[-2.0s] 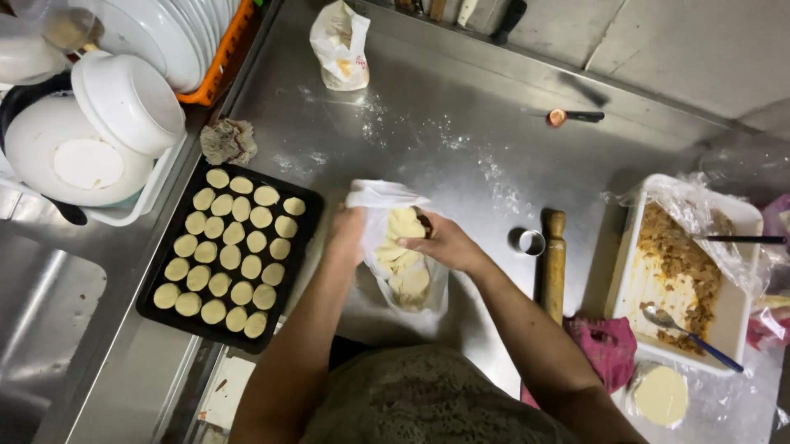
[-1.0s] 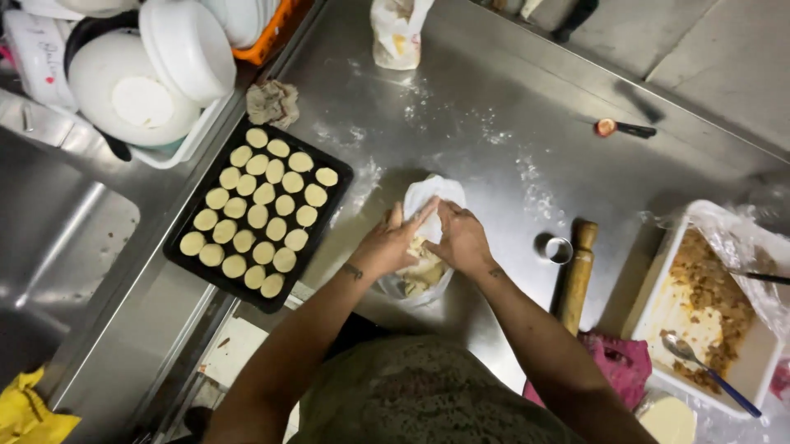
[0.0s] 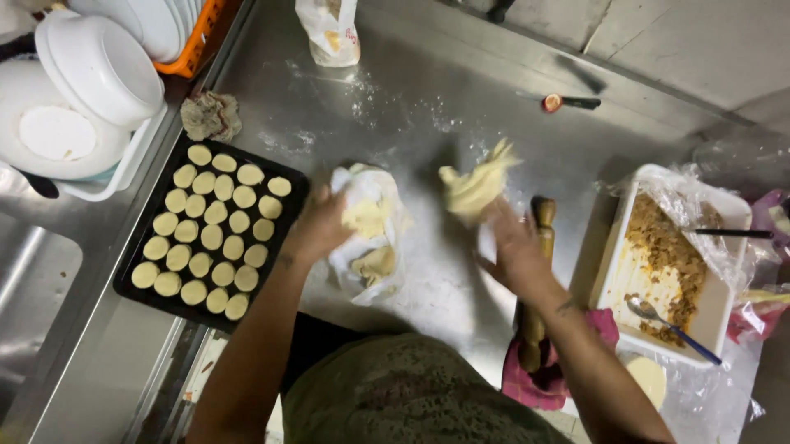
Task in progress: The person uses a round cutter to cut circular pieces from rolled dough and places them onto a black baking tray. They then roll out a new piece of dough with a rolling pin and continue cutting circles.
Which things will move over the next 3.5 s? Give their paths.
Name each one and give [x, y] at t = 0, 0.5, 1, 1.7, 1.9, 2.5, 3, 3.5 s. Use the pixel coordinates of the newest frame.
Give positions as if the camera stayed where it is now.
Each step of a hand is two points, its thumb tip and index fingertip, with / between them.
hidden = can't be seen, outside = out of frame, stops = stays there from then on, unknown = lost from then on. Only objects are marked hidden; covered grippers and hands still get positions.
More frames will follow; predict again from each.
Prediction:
white plastic bag of dough: [368, 232] [374, 200] [326, 116] [332, 124] stops
large piece of dough: [476, 185] [435, 208] [435, 198] [432, 201] [430, 269] [433, 226] [400, 234] [407, 226]
left hand: [356, 231]/[352, 178] [377, 248]/[377, 228] [369, 159]/[362, 129] [411, 262]/[409, 261] [383, 285]/[382, 283] [378, 273]/[382, 268] [388, 197]/[377, 202] [399, 205]/[387, 194]
right hand: [473, 255]/[488, 211] [428, 227]/[433, 211] [453, 182]/[453, 173] [418, 172]/[423, 168] [421, 243]/[434, 222] [452, 213]/[460, 218] [406, 203]/[398, 219] [421, 190]/[420, 202]

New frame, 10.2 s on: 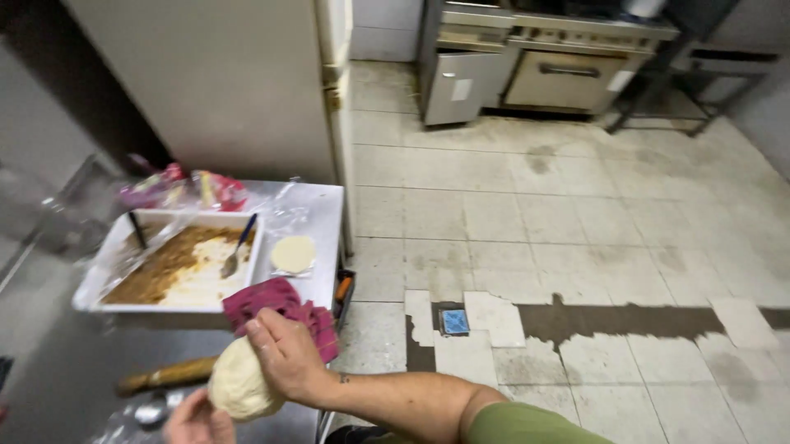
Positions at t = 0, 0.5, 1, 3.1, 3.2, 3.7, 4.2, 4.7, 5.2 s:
large piece of dough: [244, 379] [269, 371] [256, 392] outside outside outside outside outside outside
wooden rolling pin: [179, 374] [179, 374] [179, 374] [179, 374] [179, 374] [179, 374] [179, 374] [179, 374] [103, 429]
left hand: [220, 409]/[195, 392] [237, 359]/[219, 333] [224, 376]/[211, 356] outside outside outside outside outside outside
right hand: [244, 329]/[257, 348] [265, 316]/[272, 330] [228, 342]/[238, 349] outside outside outside outside outside [181, 390]/[161, 372]

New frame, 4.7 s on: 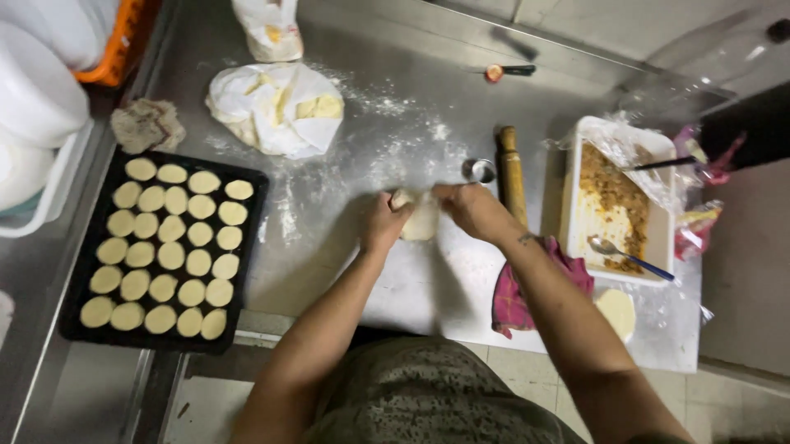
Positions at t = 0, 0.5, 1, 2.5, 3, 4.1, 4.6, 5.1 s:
large piece of dough: [417, 215] [406, 215] [407, 220] [403, 201] [403, 196] [399, 220] [417, 155] [410, 204]
wooden rolling pin: [513, 197] [514, 188] [412, 222] [402, 209] [404, 186] [426, 320] [512, 287] [412, 215]
left hand: [407, 205]/[394, 200] [381, 205]/[376, 191] [383, 204]/[388, 180] [375, 213]/[368, 183] [376, 172]/[372, 146] [389, 214]/[375, 213] [401, 172]/[415, 154] [383, 212]/[380, 184]
right hand: [442, 192]/[440, 193] [500, 217]/[519, 199] [437, 224]/[445, 202] [421, 231]/[427, 197] [424, 191]/[428, 158] [473, 331]/[464, 306] [513, 337]/[536, 313] [436, 229]/[439, 199]

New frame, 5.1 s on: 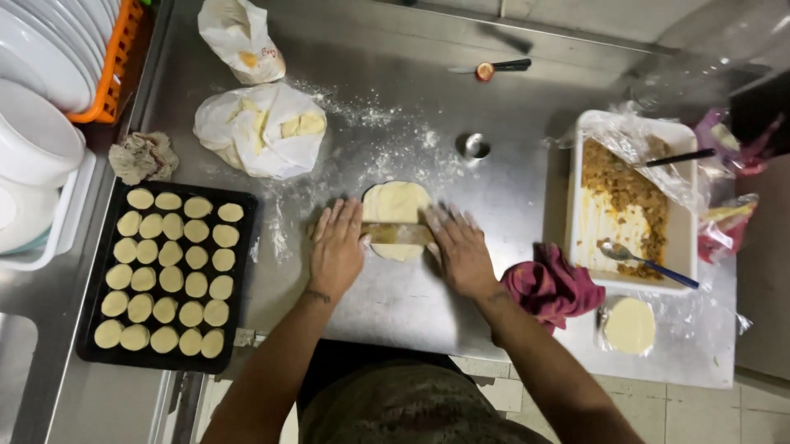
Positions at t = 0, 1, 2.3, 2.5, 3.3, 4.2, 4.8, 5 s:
large piece of dough: [397, 221] [400, 203] [391, 221] [391, 220] [379, 198] [385, 209] [390, 213] [393, 218]
wooden rolling pin: [399, 233] [403, 169] [391, 232] [390, 264] [373, 209] [389, 148] [384, 247] [382, 277]
left hand: [369, 231]/[363, 203] [376, 128]/[364, 116] [360, 214]/[354, 187] [367, 277]/[363, 245] [397, 289]/[394, 265] [403, 293]/[401, 257] [350, 225]/[345, 199] [350, 271]/[346, 242]
right hand: [425, 246]/[427, 215] [428, 138]/[427, 107] [418, 225]/[414, 191] [420, 283]/[414, 248] [358, 216]/[347, 173] [368, 115]/[373, 86] [416, 247]/[416, 210] [428, 291]/[412, 263]

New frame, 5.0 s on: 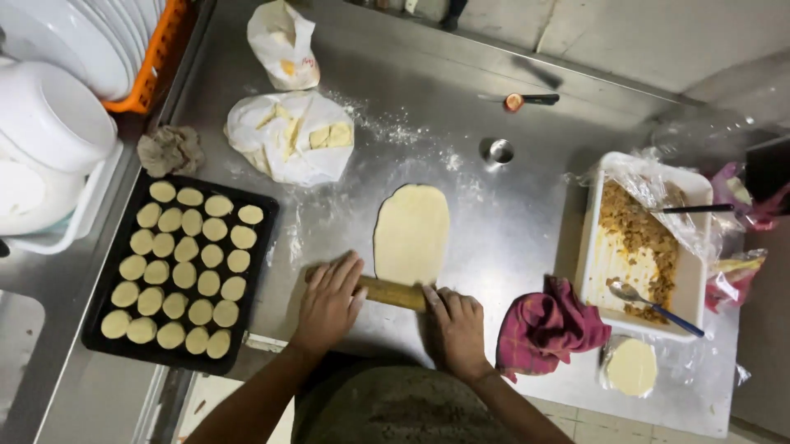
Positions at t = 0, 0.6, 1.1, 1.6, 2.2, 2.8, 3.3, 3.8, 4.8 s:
large piece of dough: [411, 237] [417, 222] [416, 239] [427, 225] [427, 217] [431, 206] [429, 213] [429, 218] [419, 233]
wooden rolling pin: [395, 294] [519, 319] [477, 255] [428, 222] [420, 244] [433, 202] [443, 172] [429, 231] [401, 263]
left hand: [364, 285]/[362, 256] [407, 196]/[400, 196] [422, 291]/[425, 284] [396, 200]/[399, 169] [383, 247]/[382, 216] [407, 181]/[401, 154] [421, 120]/[411, 93] [391, 197]/[386, 176] [365, 266]/[361, 234]
right hand: [438, 312]/[427, 283] [535, 366]/[553, 340] [495, 305]/[511, 276] [464, 215]/[467, 183] [445, 274]/[453, 241] [459, 222]/[471, 189] [481, 148]/[492, 115] [465, 224]/[476, 204] [438, 272]/[443, 239]

